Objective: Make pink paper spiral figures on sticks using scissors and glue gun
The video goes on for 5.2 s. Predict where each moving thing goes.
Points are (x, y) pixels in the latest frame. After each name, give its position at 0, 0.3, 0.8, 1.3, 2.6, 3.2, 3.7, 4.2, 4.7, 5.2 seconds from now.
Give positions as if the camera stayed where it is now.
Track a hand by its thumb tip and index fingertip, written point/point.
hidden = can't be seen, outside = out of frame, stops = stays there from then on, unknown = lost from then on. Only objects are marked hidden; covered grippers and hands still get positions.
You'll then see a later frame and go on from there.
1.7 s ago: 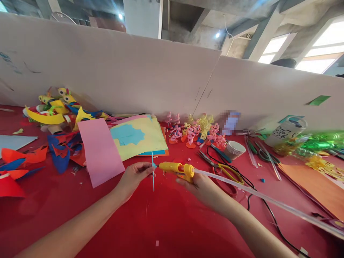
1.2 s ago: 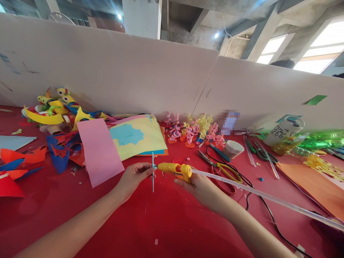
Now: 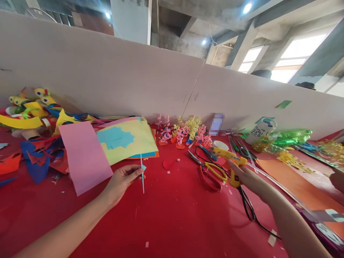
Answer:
light blue rolled paper stick: (142, 173) (142, 174) (143, 174) (147, 177) (146, 176) (147, 179) stops
yellow hot glue gun: (222, 169) (231, 169) (227, 172) stops
left hand: (145, 170)/(144, 170) (145, 170)/(145, 170) (144, 172)/(144, 172) (147, 176)/(146, 177) (146, 175)/(145, 175) (147, 177)/(146, 178) (148, 178)/(147, 181) (147, 179)/(147, 178) (147, 179)/(146, 180) (147, 179)/(146, 183)

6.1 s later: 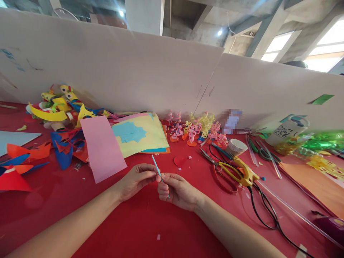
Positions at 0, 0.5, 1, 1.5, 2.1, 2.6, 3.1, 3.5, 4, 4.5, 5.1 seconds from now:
light blue rolled paper stick: (161, 177) (159, 174) (159, 174) (161, 173) (160, 175) (159, 174) (159, 174) (163, 171) (166, 167) (165, 172) (153, 161)
left hand: (157, 173)/(159, 174) (158, 171)/(159, 175) (158, 171)/(158, 177) (158, 172)/(160, 173) (157, 171)/(160, 171) (158, 171)/(158, 173) (158, 170)/(160, 170) (162, 176)/(159, 175) (149, 162)/(150, 164) (159, 176)/(164, 171) (151, 164)/(154, 166)
right hand: (162, 176)/(159, 183) (162, 173)/(156, 182) (162, 175)/(157, 182) (163, 173)/(159, 180) (162, 173)/(157, 182) (159, 176)/(156, 183) (158, 176)/(155, 183) (160, 173)/(158, 176) (165, 168)/(162, 173) (165, 175)/(161, 179) (223, 171)/(223, 172)

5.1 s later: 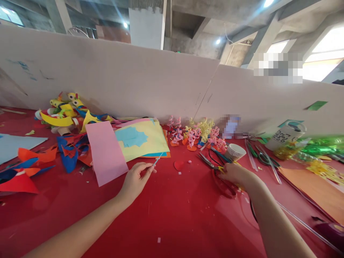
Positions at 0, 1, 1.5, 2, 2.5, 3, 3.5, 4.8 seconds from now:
light blue rolled paper stick: (154, 165) (155, 171) (156, 171) (147, 166) (145, 158) (145, 162) (145, 162) (147, 163)
scissors with red and yellow handles: (220, 171) (199, 168) (223, 146) (213, 193) (184, 203) stops
pink paper spiral figure: (192, 140) (192, 140) (192, 140) (192, 140) (192, 140) (194, 163) (205, 143) (190, 143)
left hand: (153, 167)/(155, 170) (157, 168)/(157, 169) (158, 170)/(158, 172) (147, 161)/(149, 163) (145, 162)/(147, 167) (145, 162)/(147, 168) (147, 162)/(148, 166) (149, 162)/(150, 167)
right hand: (223, 176)/(224, 176) (192, 173)/(195, 175) (216, 140)/(215, 150) (193, 188)/(201, 186) (205, 164)/(202, 166) (206, 164)/(203, 162) (199, 149)/(203, 152) (193, 151)/(192, 152)

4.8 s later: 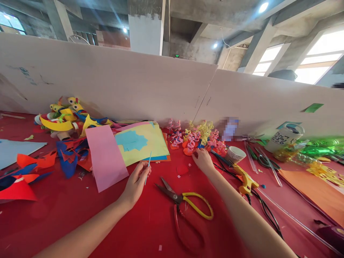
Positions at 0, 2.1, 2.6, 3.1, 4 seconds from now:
light blue rolled paper stick: (148, 168) (150, 169) (151, 167) (155, 172) (156, 175)
scissors with red and yellow handles: (184, 207) hidden (187, 178) (188, 178) (186, 181)
left hand: (150, 166)/(150, 172) (151, 167)/(154, 168) (152, 165)/(154, 164) (156, 170)/(159, 167) (157, 173)/(160, 173)

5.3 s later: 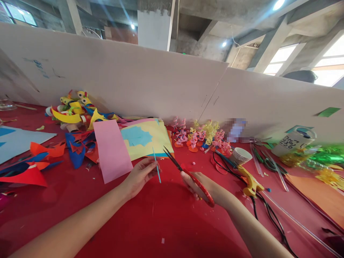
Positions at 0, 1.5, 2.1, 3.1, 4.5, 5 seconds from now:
light blue rolled paper stick: (157, 166) (159, 173) (159, 175) (160, 174) (161, 169) (166, 173)
yellow hot glue gun: (251, 182) (251, 182) (251, 182) (251, 182) (243, 146) (196, 157)
scissors with red and yellow handles: (190, 177) (189, 181) (190, 181) (220, 174) (225, 180) (225, 180)
left hand: (158, 162)/(159, 160) (162, 170)/(166, 173) (162, 170)/(165, 174) (161, 168)/(164, 170) (163, 169)/(166, 167) (169, 173)/(171, 174)
right hand: (179, 173)/(193, 189) (177, 180)/(192, 187) (178, 182)/(194, 188) (218, 174)/(222, 179) (239, 153)/(238, 154) (193, 170)/(193, 168)

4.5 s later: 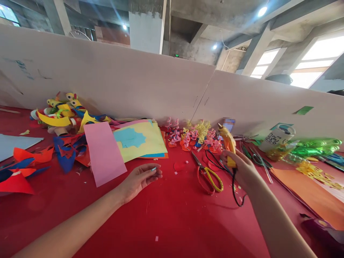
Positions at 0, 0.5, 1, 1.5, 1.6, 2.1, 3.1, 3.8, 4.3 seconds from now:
light blue rolled paper stick: (154, 170) (159, 173) (155, 178) (153, 179) (150, 178) (152, 180) (147, 180) (146, 180) (150, 180)
yellow hot glue gun: (228, 143) (187, 156) (183, 169) (184, 167) (184, 168) (183, 170) (182, 172) stops
left hand: (156, 170)/(159, 167) (161, 173)/(164, 173) (160, 172)/(160, 176) (157, 172)/(157, 169) (155, 170)/(156, 169) (157, 169)/(157, 170) (155, 167)/(155, 172) (154, 166)/(155, 171) (157, 168)/(158, 169)
right hand: (226, 151)/(227, 151) (184, 168)/(186, 167) (178, 176)/(177, 177) (179, 174)/(178, 178) (179, 174)/(178, 178) (178, 176)/(178, 181) (177, 178)/(176, 181) (176, 178)/(176, 182) (175, 178)/(172, 174)

